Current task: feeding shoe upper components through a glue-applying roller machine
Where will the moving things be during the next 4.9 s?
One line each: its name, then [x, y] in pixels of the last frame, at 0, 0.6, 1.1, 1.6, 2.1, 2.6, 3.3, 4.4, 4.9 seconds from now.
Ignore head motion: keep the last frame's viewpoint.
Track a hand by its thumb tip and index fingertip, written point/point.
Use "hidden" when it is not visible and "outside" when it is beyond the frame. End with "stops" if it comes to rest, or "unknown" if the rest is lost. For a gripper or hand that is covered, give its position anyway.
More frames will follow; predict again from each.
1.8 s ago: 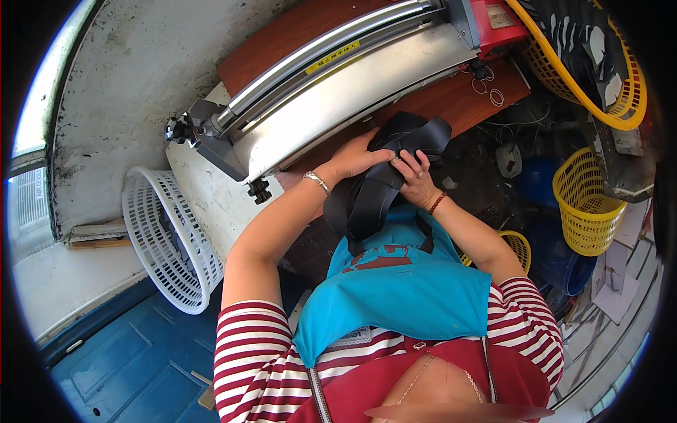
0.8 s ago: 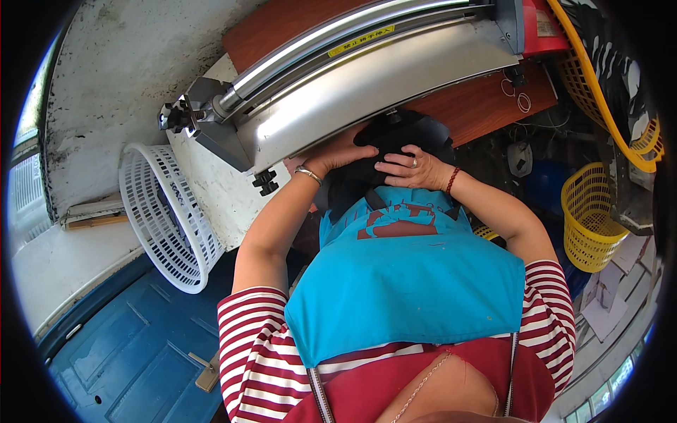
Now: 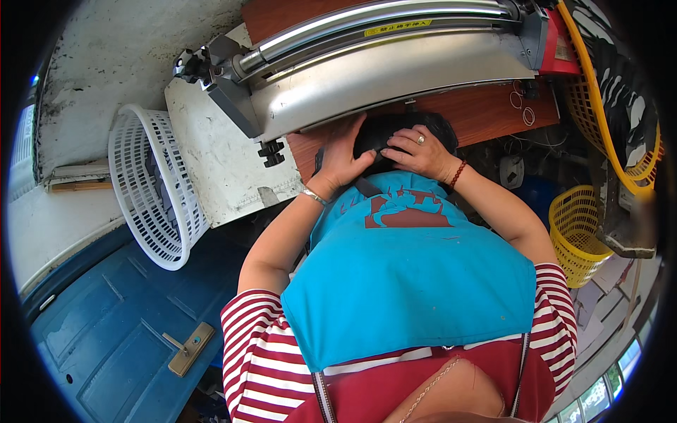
stack of black shoe upper pieces: [391, 137] [394, 159] [362, 137] stops
bunch of black shoe upper pieces: hidden [393, 131] [412, 82] [422, 41] outside outside outside outside outside
black shoe upper piece: hidden hidden hidden hidden [374, 152] [427, 47] hidden hidden hidden
black shoe upper piece: hidden hidden hidden hidden hidden hidden hidden [387, 48] outside
left hand: [374, 153]/[368, 115] [373, 157]/[376, 130] [351, 93]/[360, 72] outside outside [334, 5]/[325, 4] outside [336, 4]/[340, 7] outside
right hand: [397, 162]/[385, 153] [437, 153]/[439, 145] [451, 91]/[451, 78] [398, 169]/[388, 149] [413, 156]/[406, 149] [406, 126]/[400, 111] [450, 98]/[442, 87] [419, 70]/[417, 60] [402, 158]/[397, 146]

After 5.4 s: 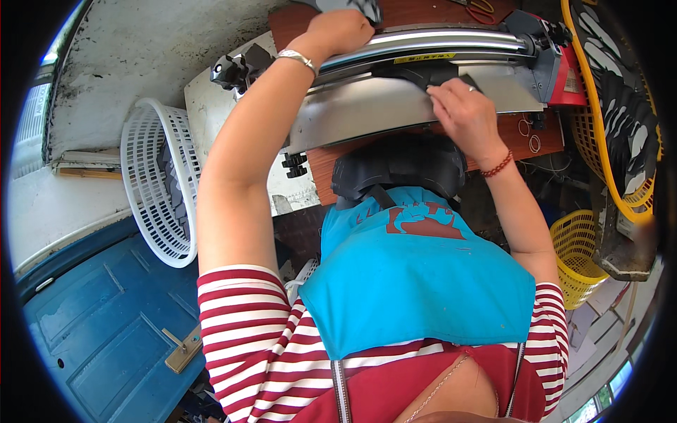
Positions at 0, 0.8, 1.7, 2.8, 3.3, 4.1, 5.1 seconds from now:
bunch of black shoe upper pieces: [354, 7] [354, 11] outside [372, 10] [344, 3] [358, 3] outside
black shoe upper piece: hidden [420, 104] outside hidden hidden hidden hidden
black shoe upper piece: hidden hidden hidden hidden hidden [386, 177] outside
left hand: [360, 25]/[356, 28] outside outside outside [369, 30]/[373, 29] outside outside
right hand: [437, 110]/[433, 101] [465, 136]/[461, 125] [410, 169]/[407, 161] [407, 168]/[403, 160] [446, 114]/[445, 106] [437, 178]/[433, 169] [405, 142]/[404, 137]

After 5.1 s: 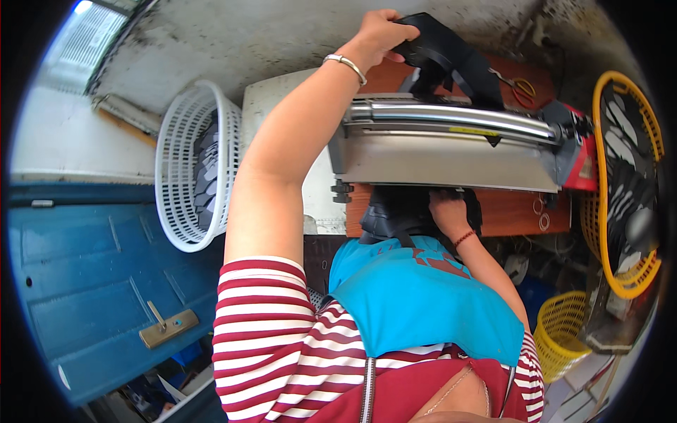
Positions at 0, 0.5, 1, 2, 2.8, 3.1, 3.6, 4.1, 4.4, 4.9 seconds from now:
bunch of black shoe upper pieces: [439, 53] [190, 33] [202, 128] hidden hidden hidden hidden hidden hidden hidden
bunch of black shoe upper pieces: hidden hidden hidden [496, 140] [434, 74] [426, 76] [439, 72] [441, 74] [450, 84] [441, 73]
black shoe upper piece: hidden hidden hidden hidden [458, 201] [456, 151] [484, 99] hidden hidden hidden
black shoe upper piece: hidden hidden hidden hidden hidden hidden hidden [473, 149] [505, 151] hidden
left hand: [418, 34]/[411, 30] [140, 47]/[137, 46] [212, 127]/[210, 120] [449, 82]/[445, 78] [437, 92]/[431, 96] [447, 99]/[426, 104] [416, 48]/[419, 47] [436, 92]/[443, 95] [441, 79]/[441, 75] [427, 48]/[437, 40]
right hand: [434, 199]/[433, 195] [436, 197]/[436, 194] [438, 216]/[436, 211] [441, 211]/[442, 203] [493, 214]/[497, 210] [465, 188]/[470, 192] [434, 209]/[433, 200] [491, 179]/[495, 180] [433, 208]/[435, 207] [480, 223]/[482, 216]

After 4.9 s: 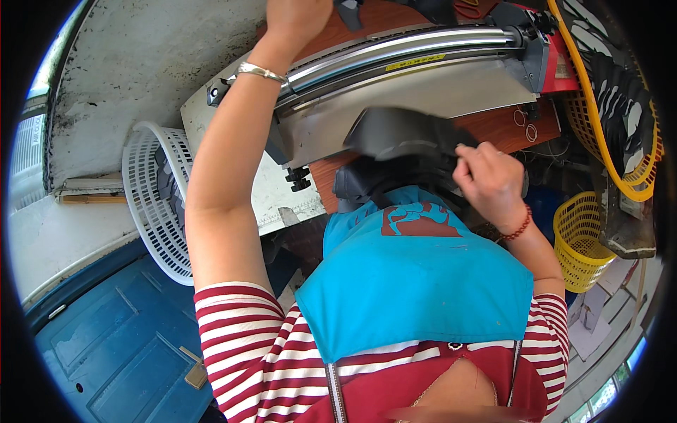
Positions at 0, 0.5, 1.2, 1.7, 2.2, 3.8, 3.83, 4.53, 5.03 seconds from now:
bunch of black shoe upper pieces: [354, 13] [376, 25] [338, 3] [369, 28] [383, 20] [377, 30] [376, 30] [340, 30] [373, 31]
black shoe upper piece: [407, 134] [463, 74] hidden hidden hidden hidden hidden hidden hidden
black shoe upper piece: hidden hidden [414, 98] [461, 74] hidden hidden hidden hidden hidden
black shoe upper piece: hidden hidden hidden hidden hidden hidden hidden [388, 178] [458, 80]
left hand: outside [360, 24]/[352, 24] [359, 32]/[360, 36] outside [347, 16]/[355, 11] [356, 26]/[342, 29] [354, 21]/[341, 25] outside [361, 36]/[348, 34]
right hand: [458, 160]/[458, 152] [400, 174]/[401, 164] [453, 126]/[457, 129] [393, 176]/[392, 167] [460, 129]/[457, 117] [407, 175]/[400, 158] [404, 179]/[396, 161] [444, 177]/[436, 172] [412, 166]/[406, 155]

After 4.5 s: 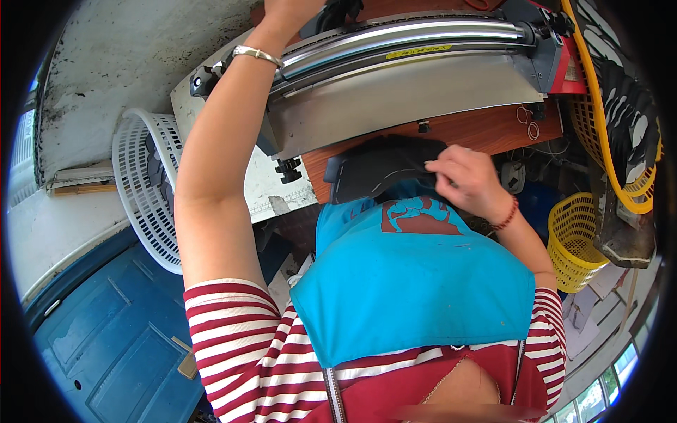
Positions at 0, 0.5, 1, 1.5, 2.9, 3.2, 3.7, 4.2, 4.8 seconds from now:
bunch of black shoe upper pieces: [338, 14] [374, 15] [355, 8] [365, 3] [374, 3] outside [357, 7] outside [89, 97]
black shoe upper piece: [383, 171] [462, 73] hidden hidden hidden hidden hidden hidden hidden
black shoe upper piece: hidden hidden [390, 162] [453, 74] hidden hidden hidden hidden hidden
black shoe upper piece: hidden hidden hidden hidden hidden [371, 164] [442, 68] [436, 2] hidden
left hand: outside [361, 21]/[346, 17] outside [363, 23]/[353, 19] outside outside [369, 25]/[367, 23] outside [54, 144]/[50, 144]
right hand: [442, 174]/[434, 168] [409, 158]/[403, 147] [439, 171]/[433, 166] [426, 135]/[421, 124] [397, 170]/[393, 158] [419, 172]/[410, 166] [453, 109]/[448, 96] [402, 181]/[390, 162] [405, 170]/[394, 167]

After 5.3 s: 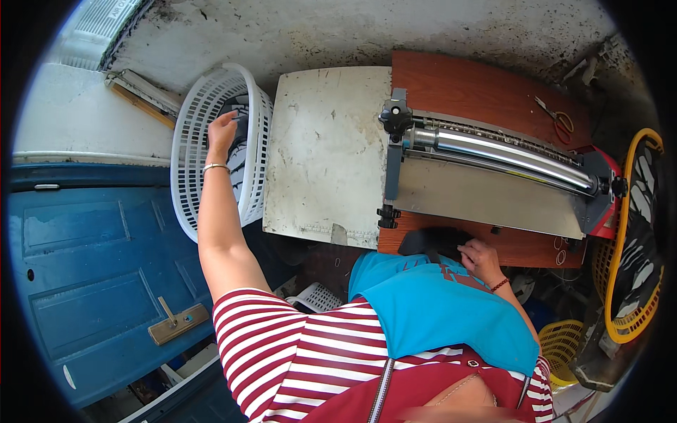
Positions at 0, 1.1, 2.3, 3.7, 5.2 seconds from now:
black shoe upper piece: [436, 240] [534, 190] [181, 143] hidden hidden
black and grey shoe upper piece: hidden hidden hidden [652, 251] [636, 231]
left hand: [232, 124]/[235, 113] [508, 81]/[505, 89] [156, 153]/[158, 150] [593, 232]/[600, 230] [629, 258]/[629, 249]
right hand: [465, 254]/[461, 249] [495, 259]/[495, 254] [626, 286]/[629, 289] [620, 311]/[631, 288] [630, 298]/[630, 295]

